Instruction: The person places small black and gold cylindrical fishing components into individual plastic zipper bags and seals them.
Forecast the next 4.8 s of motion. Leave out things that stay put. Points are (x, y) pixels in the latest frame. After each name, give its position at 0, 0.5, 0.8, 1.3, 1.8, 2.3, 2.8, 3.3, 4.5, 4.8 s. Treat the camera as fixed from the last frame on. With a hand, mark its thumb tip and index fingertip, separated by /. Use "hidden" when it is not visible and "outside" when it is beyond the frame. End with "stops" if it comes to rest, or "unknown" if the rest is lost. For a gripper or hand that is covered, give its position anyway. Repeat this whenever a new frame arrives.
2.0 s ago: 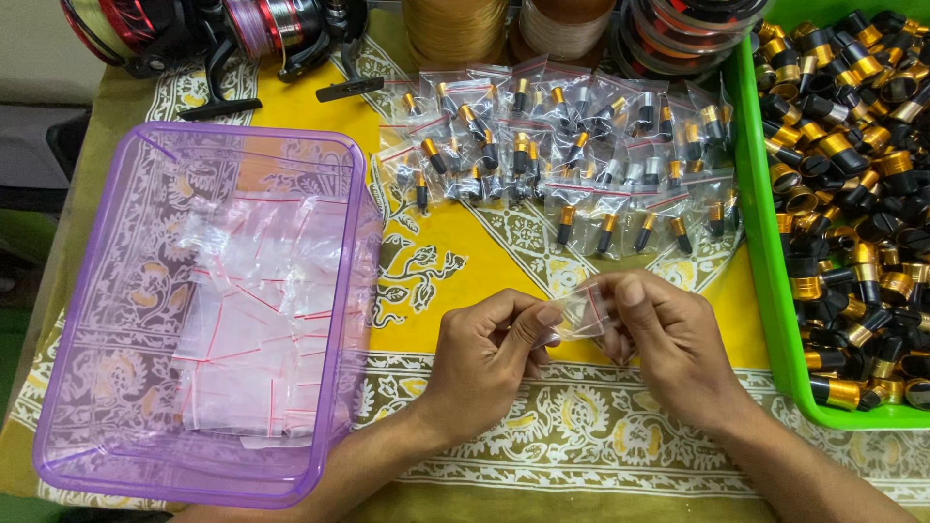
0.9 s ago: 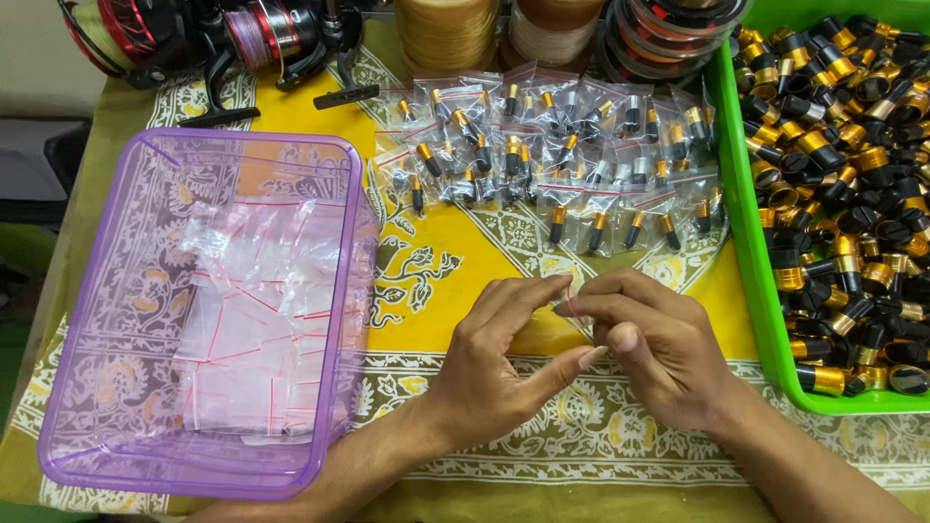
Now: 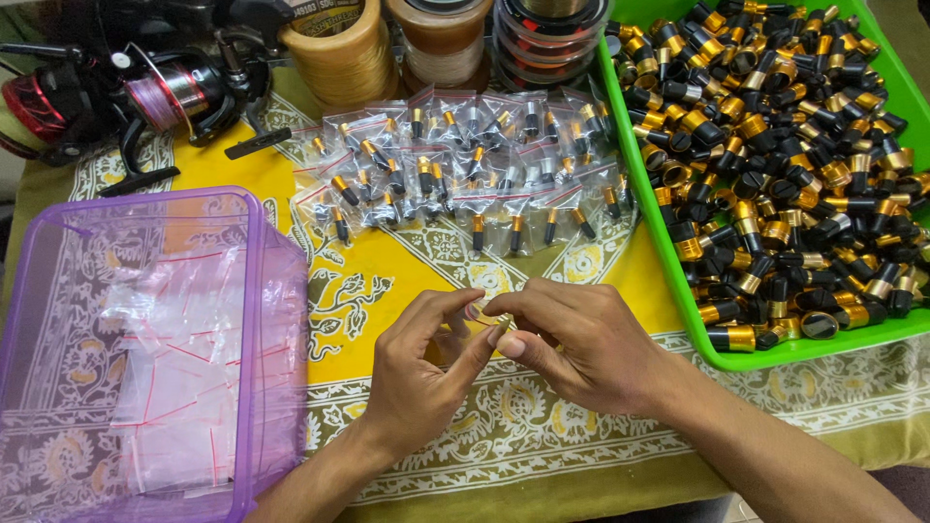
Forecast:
slim black and gold cylindrical component: hidden hidden hidden hidden hidden hidden (719, 241) (489, 313) (479, 338) (480, 335)
left hand: (497, 333)/(482, 295) (509, 346)/(498, 298) (509, 349)/(496, 302) (497, 342)/(480, 291) (497, 339)/(480, 288) (500, 342)/(485, 292) (504, 346)/(492, 299) (493, 345)/(484, 296) (469, 324)/(478, 313) (464, 320)/(473, 320)
right hand: (503, 341)/(491, 313) (673, 271)/(669, 253) (821, 191)/(820, 191) (854, 273)/(859, 256) (846, 271)/(845, 244) (826, 261)/(827, 238) (723, 260)/(722, 234) (500, 326)/(489, 304) (502, 321)/(499, 299) (500, 318)/(501, 302)

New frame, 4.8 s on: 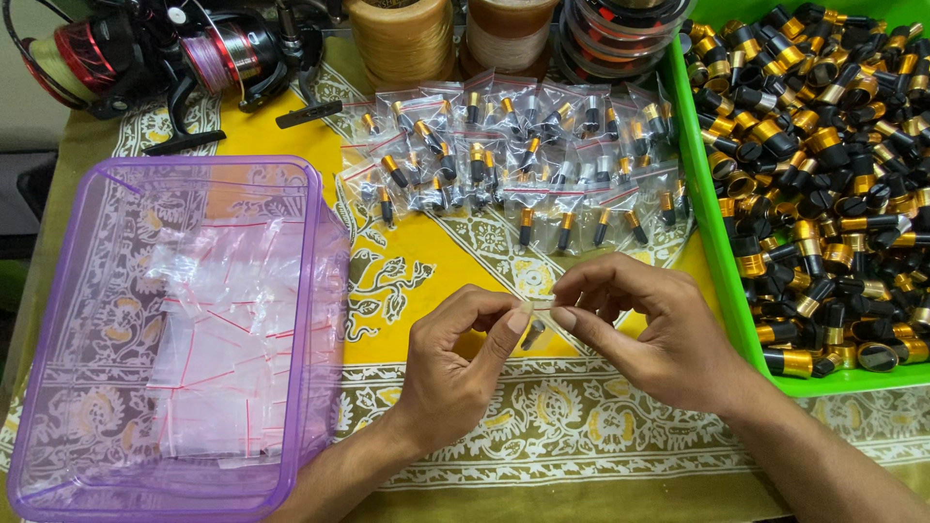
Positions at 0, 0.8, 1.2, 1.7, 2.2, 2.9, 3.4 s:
small clear zipper bag: (535, 323) (536, 338) (536, 339) (523, 346) (521, 328) (500, 265) (499, 219)
slim black and gold cylindrical component: (533, 333) (539, 349) (533, 351) (519, 361) (519, 344) (503, 277) (502, 228)
left hand: (522, 316)/(527, 317) (527, 323)/(539, 308) (530, 328)/(540, 311) (510, 328)/(512, 318) (503, 310)/(509, 305) (497, 271)/(483, 239) (496, 218)/(471, 184)
right hand: (556, 318)/(557, 301) (549, 323)/(553, 323) (541, 329)/(544, 326) (542, 330)/(543, 331) (544, 314)/(553, 317) (551, 298)/(558, 302) (531, 329)/(532, 322)

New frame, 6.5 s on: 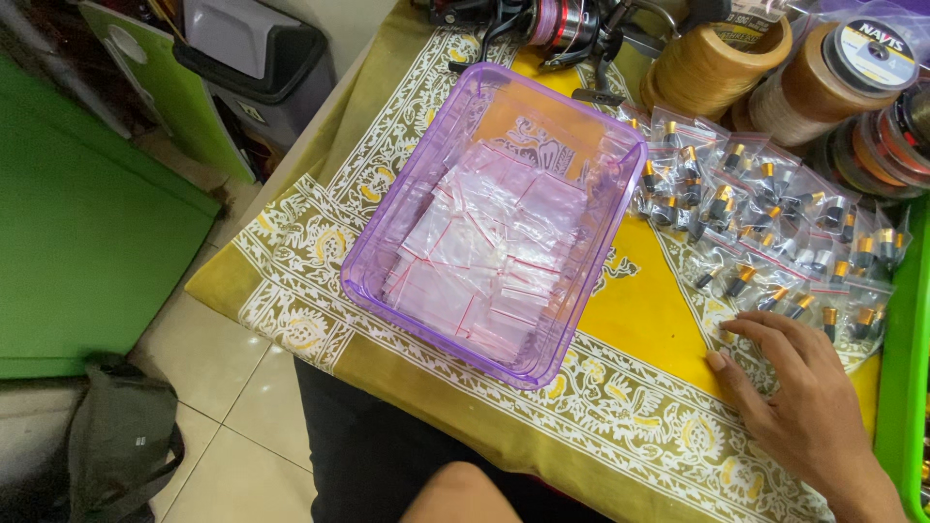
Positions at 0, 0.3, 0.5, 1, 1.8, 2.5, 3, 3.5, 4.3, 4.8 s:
small clear zipper bag: hidden hidden hidden hidden (707, 242) (763, 352) (745, 353) (761, 361) (760, 337) (746, 362)
right hand: (717, 364)/(728, 324) (715, 364)/(726, 325) (713, 365)/(722, 326) (713, 367)/(720, 328) (718, 371)/(724, 332) (788, 370)/(780, 348) (767, 346)/(756, 342) (785, 346)/(762, 391) (847, 356)/(792, 332) (763, 388)/(752, 366)

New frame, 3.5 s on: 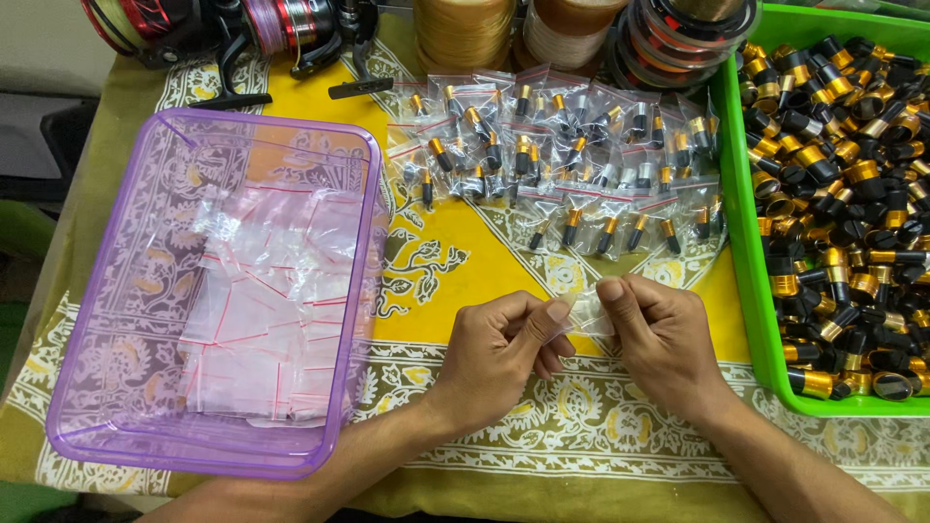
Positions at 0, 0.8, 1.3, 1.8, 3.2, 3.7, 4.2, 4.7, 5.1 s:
small clear zipper bag: (586, 314) (574, 292) (561, 326) (573, 336) (586, 344) (587, 344) (583, 341) (584, 342) (588, 335)
black and gold cylindrical component: hidden hidden hidden hidden hidden hidden outside outside (639, 311)
left hand: (564, 307)/(566, 341) (549, 293)/(561, 323) (589, 339)/(584, 293) (604, 366)/(596, 304) (611, 370)/(604, 320) (607, 369)/(600, 318) (602, 367)/(596, 316) (603, 364)/(597, 312) (601, 355)/(603, 311)
right hand: (606, 288)/(609, 337) (645, 286)/(611, 269) (583, 348)/(573, 325) (589, 366)/(572, 344) outside outside outside outside/(916, 267) (641, 333)/(644, 289)

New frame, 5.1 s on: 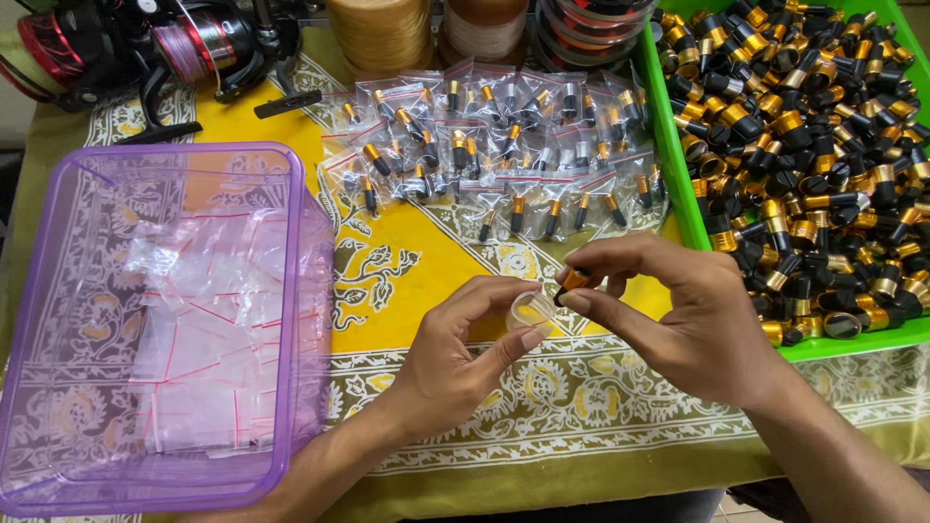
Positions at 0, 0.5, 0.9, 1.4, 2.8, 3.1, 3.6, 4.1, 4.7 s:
small clear zipper bag: (529, 315) (521, 315) (525, 312) (525, 314) (522, 334) (519, 333) (526, 299) (540, 269) (452, 207)
black and gold cylindrical component: (570, 285) (545, 304) (526, 319) (525, 321) (524, 343) (524, 343) (528, 317) (535, 278) (450, 218)
left hand: (540, 333)/(542, 290) (524, 318)/(549, 284) (523, 314)/(530, 296) (515, 305)/(520, 293) (507, 309)/(510, 311) (505, 309)/(508, 304) (521, 316)/(504, 274) (565, 388)/(517, 393) (563, 410)/(519, 410)
right hand: (574, 306)/(572, 262) (543, 318)/(524, 287) (540, 319)/(535, 308) (548, 311)/(546, 291) (539, 317)/(549, 321) (541, 316)/(555, 316) (544, 290)/(543, 287) (555, 265)/(543, 249) (454, 185)/(454, 169)

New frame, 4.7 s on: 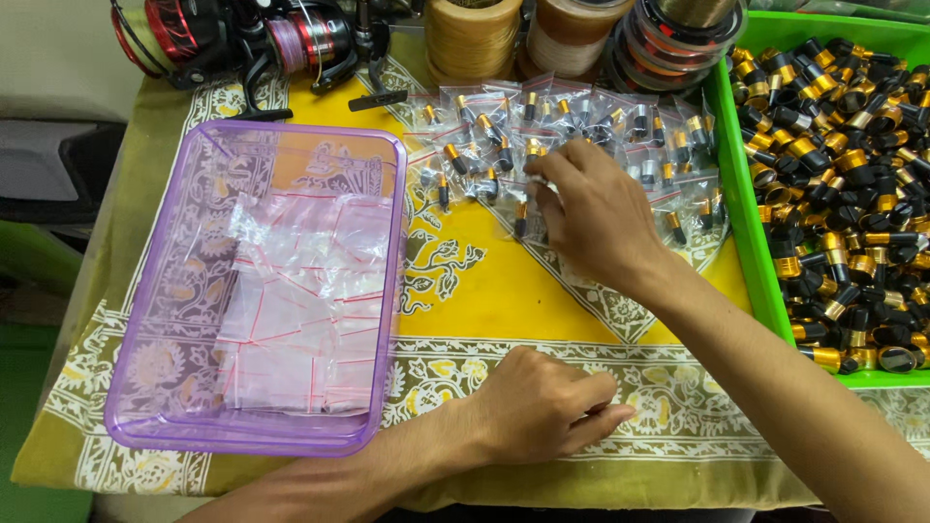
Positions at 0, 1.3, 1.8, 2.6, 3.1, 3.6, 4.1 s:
small clear zipper bag: hidden hidden (316, 314) (611, 378) (614, 317) (608, 324) (612, 316)
left hand: (629, 411)/(582, 408) (291, 324)/(367, 292) (311, 312)/(287, 324) (604, 392)/(624, 317) (621, 325)/(609, 335) (604, 324)/(602, 345) (602, 317)/(616, 312)
right hand: (533, 189)/(534, 175) (526, 370)/(518, 340) (527, 370)/(519, 340) (648, 321)/(612, 315) (634, 308)/(634, 305) (629, 319)/(612, 298) (652, 325)/(630, 299)

